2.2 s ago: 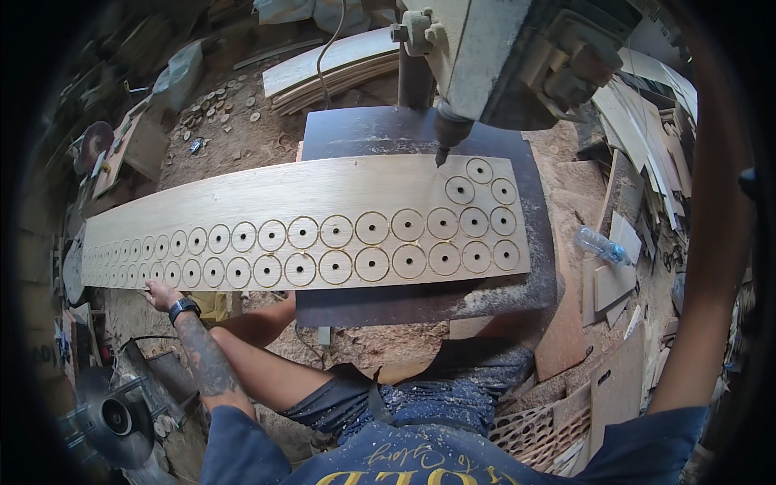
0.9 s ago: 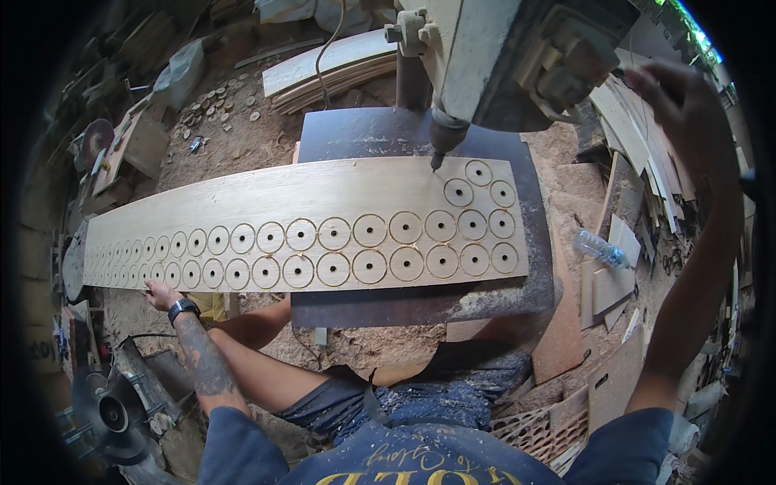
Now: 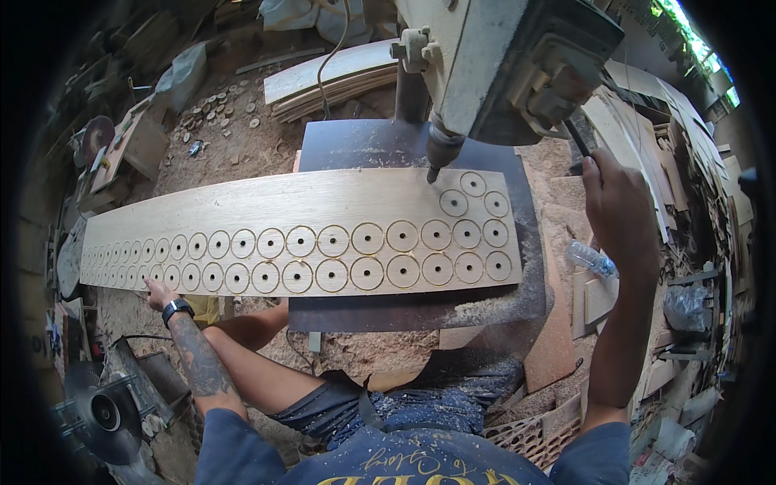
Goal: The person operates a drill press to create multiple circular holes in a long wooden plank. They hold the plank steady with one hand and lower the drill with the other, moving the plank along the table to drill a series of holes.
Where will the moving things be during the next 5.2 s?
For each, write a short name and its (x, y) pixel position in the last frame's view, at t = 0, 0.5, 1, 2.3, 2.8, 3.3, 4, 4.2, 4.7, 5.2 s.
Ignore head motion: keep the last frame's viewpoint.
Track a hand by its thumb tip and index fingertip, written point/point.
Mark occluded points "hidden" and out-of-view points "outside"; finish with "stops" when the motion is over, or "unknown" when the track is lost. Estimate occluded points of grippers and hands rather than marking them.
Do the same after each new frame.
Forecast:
long wooden plank with circular cuts: (301, 228) (302, 228) hidden (303, 227) (315, 213) stops
black drill press feed handle: (578, 141) (561, 158) (545, 160) hidden hidden hidden (610, 186) (606, 188) (584, 183) (556, 186)
right hand: (587, 153)/(592, 166) (543, 152)/(548, 177) (531, 154)/(534, 177) (620, 11)/(631, 27) unknown

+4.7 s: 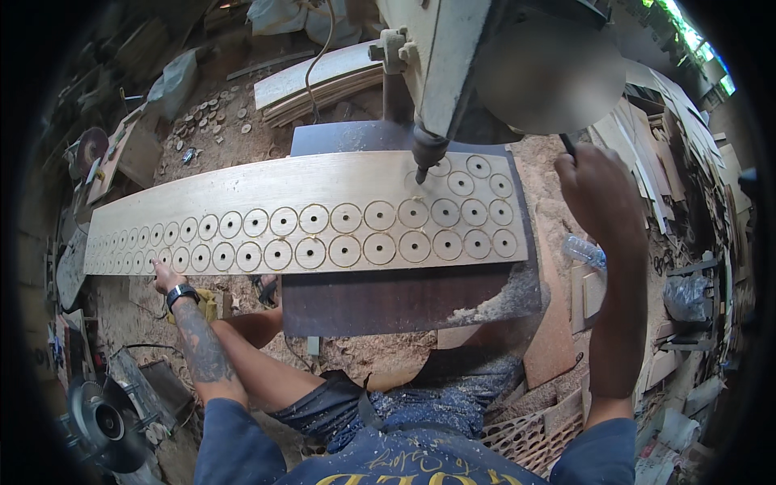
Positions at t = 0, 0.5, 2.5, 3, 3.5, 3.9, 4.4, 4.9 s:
long wooden plank with circular cuts: (314, 209) (315, 211) (302, 233) (330, 229) (337, 225) stops
black drill press feed handle: (569, 147) (545, 154) hidden hidden hidden hidden (595, 24) (582, 109)
left hand: (153, 257)/(161, 275) (152, 259)/(164, 269) (137, 281)/(152, 289) (145, 273)/(164, 281) (148, 269)/(167, 273) (150, 266)/(170, 273) (152, 263)/(171, 272) (153, 265)/(168, 264)
right hand: (564, 152)/(573, 170) (527, 148)/(536, 175) outside outside unknown

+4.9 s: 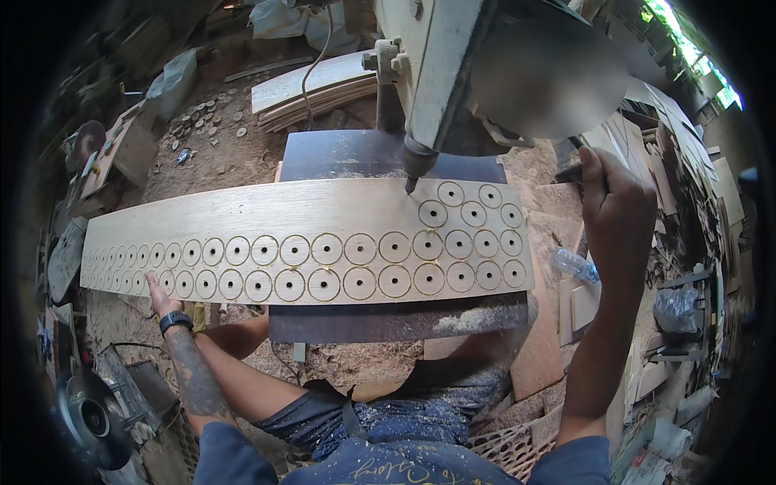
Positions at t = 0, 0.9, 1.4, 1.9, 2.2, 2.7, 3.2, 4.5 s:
long wooden plank with circular cuts: (327, 238) (338, 234) (333, 236) (331, 237) (330, 237) (331, 234) (332, 234) (346, 219)
black drill press feed handle: (580, 145) (543, 164) (527, 163) (521, 165) (518, 166) (518, 165) hidden hidden
left hand: (145, 271)/(159, 269) (153, 271)/(164, 274) (150, 268)/(162, 275) (149, 270)/(163, 278) (147, 271)/(160, 274) (143, 278)/(161, 286) (144, 272)/(161, 280) (152, 255)/(171, 264)
right hand: (587, 149)/(590, 170) (525, 161)/(535, 184) (514, 163)/(516, 180) (508, 163)/(510, 177) (506, 161)/(508, 176) (504, 160)/(507, 178) (597, 28)/(605, 30) outside/(614, 6)

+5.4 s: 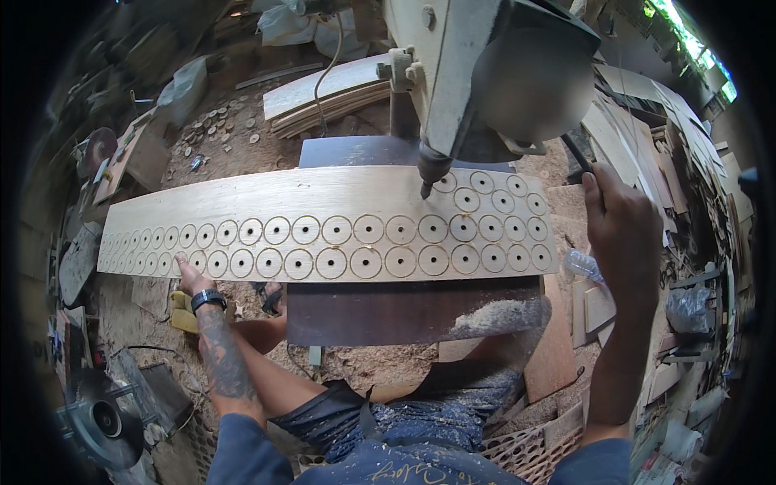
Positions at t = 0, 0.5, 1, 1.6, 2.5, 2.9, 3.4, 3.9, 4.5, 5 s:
long wooden plank with circular cuts: (367, 221) (369, 220) (369, 223) (369, 225) (371, 224) (370, 224) (382, 238) (391, 238) stops
black drill press feed handle: (576, 154) (564, 155) (549, 176) (536, 179) (539, 183) (600, 39) (566, 2) outside (591, 29) (585, 100)
left hand: (178, 251)/(192, 266) (181, 251)/(191, 262) (179, 251)/(192, 258) (181, 255)/(193, 253) (164, 264)/(178, 267) (161, 269)/(175, 275) (164, 278)/(180, 282) (167, 277)/(183, 277) (167, 276)/(181, 274) (158, 271)/(174, 263)
right hand: (589, 172)/(598, 177) (557, 160)/(568, 179) (530, 168)/(531, 197) (520, 169)/(521, 193) (524, 176)/(531, 192) (589, 2)/(613, 27) outside outside outside/(603, 18) (599, 98)/(599, 98)

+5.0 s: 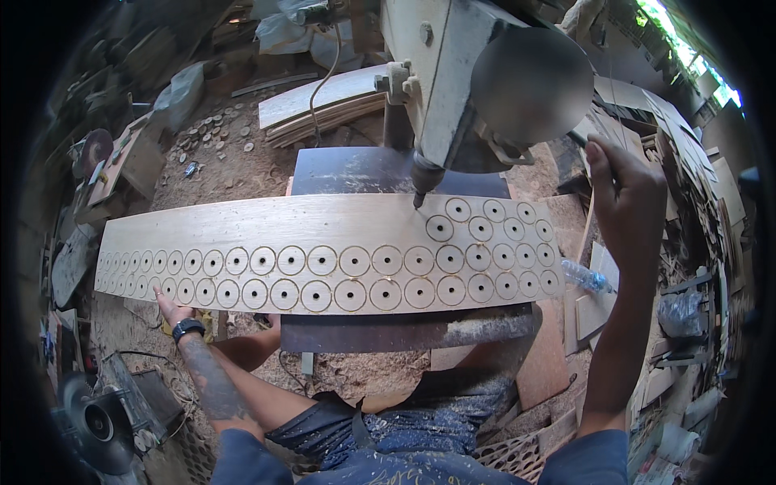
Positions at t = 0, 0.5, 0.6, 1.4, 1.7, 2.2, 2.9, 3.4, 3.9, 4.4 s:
long wooden plank with circular cuts: (384, 250) (385, 252) (385, 251) (391, 251) (387, 253) (387, 255) (388, 249) (395, 245) (403, 234) (405, 233)
black drill press feed handle: (580, 141) (556, 162) (555, 161) (536, 174) (529, 182) (521, 184) (517, 176) (575, 19) hidden hidden
left hand: (155, 283)/(170, 274) (154, 280)/(169, 276) (154, 280)/(169, 277) (156, 281)/(171, 281) (152, 285)/(168, 286) (154, 296)/(165, 304) (153, 295)/(160, 304) (154, 292)/(160, 296) (159, 281)/(167, 289) (159, 281)/(166, 291)
right hand: (593, 141)/(593, 138) (569, 185)/(569, 175) (567, 186)/(567, 188) (525, 174)/(528, 201) (518, 177)/(518, 198) (510, 176)/(511, 196) (506, 169)/(507, 187) outside/(586, 2) outside outside/(603, 10)

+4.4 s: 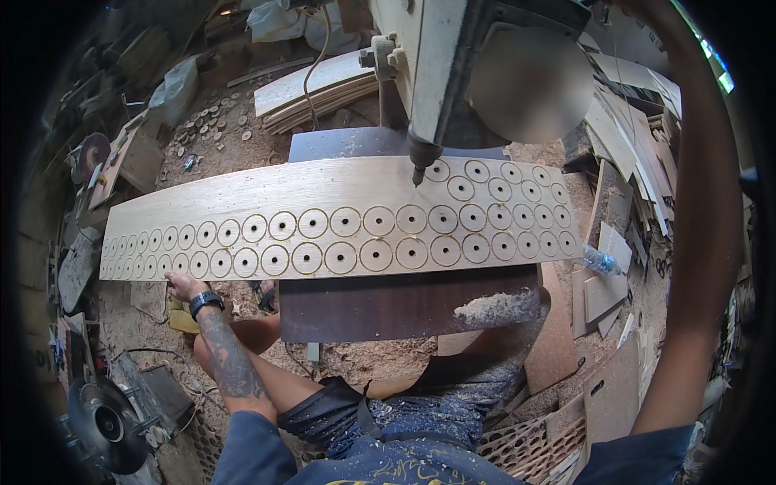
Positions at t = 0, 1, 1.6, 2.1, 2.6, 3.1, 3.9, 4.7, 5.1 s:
long wooden plank with circular cuts: (409, 211) (410, 212) (409, 212) (409, 213) (410, 214) hidden hidden (432, 228) (431, 229)
black drill press feed handle: hidden (558, 142) (540, 153) (529, 162) (523, 167) (586, 129) outside outside (585, 9)
left hand: (163, 271)/(171, 281) (167, 271)/(171, 287) (165, 275)/(178, 283) (167, 272)/(173, 290) (161, 269)/(175, 263) unknown
right hand: outside (572, 169)/(572, 157) (529, 151)/(536, 174) (515, 158)/(518, 178) (510, 158)/(513, 177) (590, 141)/(598, 139) outside outside outside/(605, 4)

